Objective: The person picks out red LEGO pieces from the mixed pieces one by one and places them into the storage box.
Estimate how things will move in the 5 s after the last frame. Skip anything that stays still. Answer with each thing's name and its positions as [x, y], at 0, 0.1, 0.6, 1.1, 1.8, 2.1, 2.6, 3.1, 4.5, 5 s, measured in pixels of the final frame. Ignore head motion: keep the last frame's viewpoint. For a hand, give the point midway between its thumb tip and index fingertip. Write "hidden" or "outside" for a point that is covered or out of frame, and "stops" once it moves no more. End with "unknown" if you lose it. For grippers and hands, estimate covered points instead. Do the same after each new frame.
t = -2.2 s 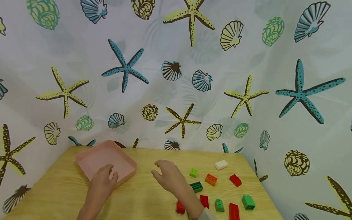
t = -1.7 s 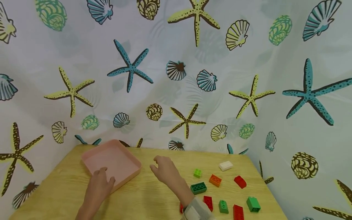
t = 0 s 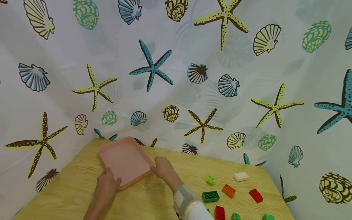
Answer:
pink plastic tray: [127, 161] [127, 160] [126, 161] [125, 160] [125, 161] [125, 161] [126, 161] [127, 160] [143, 161] [151, 165]
left hand: [119, 173] [118, 173] [117, 172] [118, 174] [117, 173] [118, 171] [119, 173] [118, 170] [129, 168] [134, 171]
right hand: [156, 164] [156, 164] [156, 165] [153, 164] [152, 163] [152, 162] [153, 163] [155, 164] [173, 171] [178, 178]

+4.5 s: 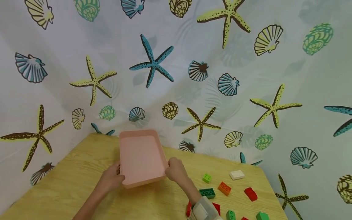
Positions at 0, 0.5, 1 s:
pink plastic tray: [142, 158] [150, 161] [156, 167]
left hand: [128, 164] [133, 167] [136, 173]
right hand: [172, 168] [177, 174] [181, 181]

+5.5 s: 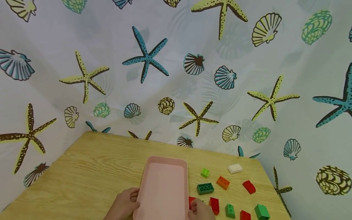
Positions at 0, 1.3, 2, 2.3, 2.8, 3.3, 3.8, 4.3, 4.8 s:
tall red LEGO brick: [192, 202] [192, 202] [192, 201] [193, 198] [196, 190] [192, 187] [186, 188] [180, 193] [178, 197]
right hand: [190, 205] [187, 198] [188, 200] [191, 196] [194, 185] [190, 183] [184, 185] [179, 189] [177, 194]

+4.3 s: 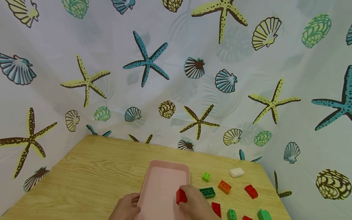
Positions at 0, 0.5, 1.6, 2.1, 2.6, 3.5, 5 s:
tall red LEGO brick: [181, 197] [179, 201] [178, 204] stops
right hand: [179, 193] [178, 198] [176, 201] [176, 201] [181, 196] [196, 198] [207, 206]

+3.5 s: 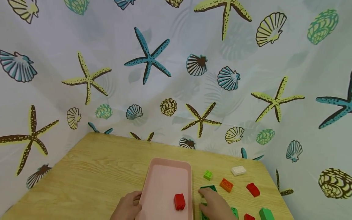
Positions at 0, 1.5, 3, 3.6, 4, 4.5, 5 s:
red rectangular LEGO brick: hidden [213, 207] [207, 199] [196, 199] [184, 203] [176, 206] [171, 207]
right hand: [198, 196] [209, 203] [202, 196] [191, 197] [180, 202] [173, 203] [168, 204]

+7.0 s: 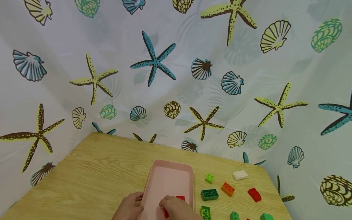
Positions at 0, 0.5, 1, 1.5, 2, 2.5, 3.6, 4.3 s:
right hand: [161, 209] [160, 211] [167, 208] [187, 207] outside outside outside outside

